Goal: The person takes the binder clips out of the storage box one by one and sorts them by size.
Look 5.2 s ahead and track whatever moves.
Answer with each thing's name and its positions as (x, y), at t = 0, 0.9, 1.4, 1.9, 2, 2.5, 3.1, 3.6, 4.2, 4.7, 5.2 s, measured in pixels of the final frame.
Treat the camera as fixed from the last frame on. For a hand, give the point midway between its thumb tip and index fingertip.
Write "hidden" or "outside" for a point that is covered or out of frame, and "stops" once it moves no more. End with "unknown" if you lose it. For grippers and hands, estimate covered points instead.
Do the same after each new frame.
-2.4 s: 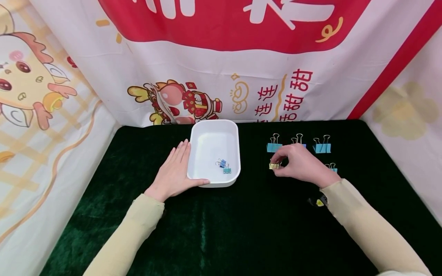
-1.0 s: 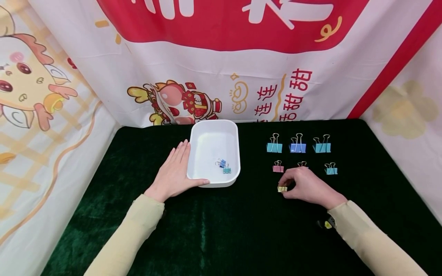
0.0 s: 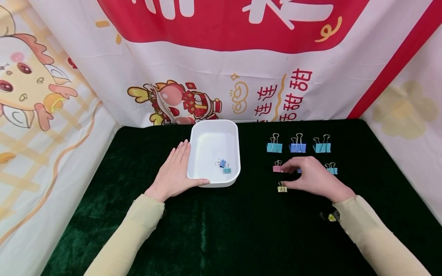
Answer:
small blue binder clip: (222, 163) (222, 163) (222, 163) (222, 163) (222, 163) (222, 161) (221, 160) (221, 156) (236, 150) (257, 147) (279, 153)
right hand: (278, 177) (253, 161) (230, 160) (217, 162) (215, 162) (216, 164) (214, 165) (215, 159) (232, 152) (253, 149) (275, 155)

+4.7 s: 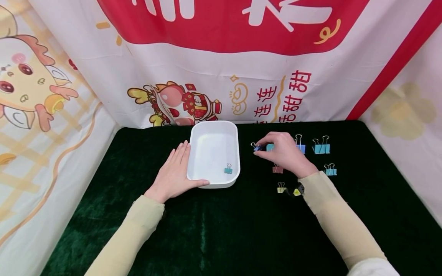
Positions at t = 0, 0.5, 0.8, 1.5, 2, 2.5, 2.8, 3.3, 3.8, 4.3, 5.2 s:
small blue binder clip: (256, 148) (278, 154) (291, 161) (308, 178) (309, 185) stops
right hand: (252, 150) (275, 156) (287, 161) (304, 179) (304, 186) (303, 187) (303, 185) (297, 170) (267, 161) (238, 158) (221, 167)

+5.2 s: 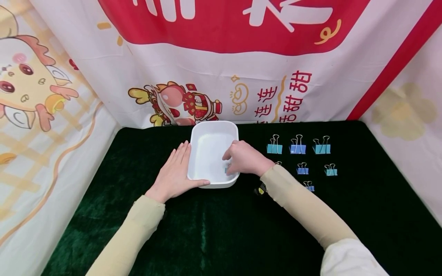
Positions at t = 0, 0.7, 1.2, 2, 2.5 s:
small teal binder clip: (227, 170) (227, 170) (225, 170) (249, 154) (294, 154)
right hand: (221, 167) (225, 170) (224, 170) (246, 156) (289, 156)

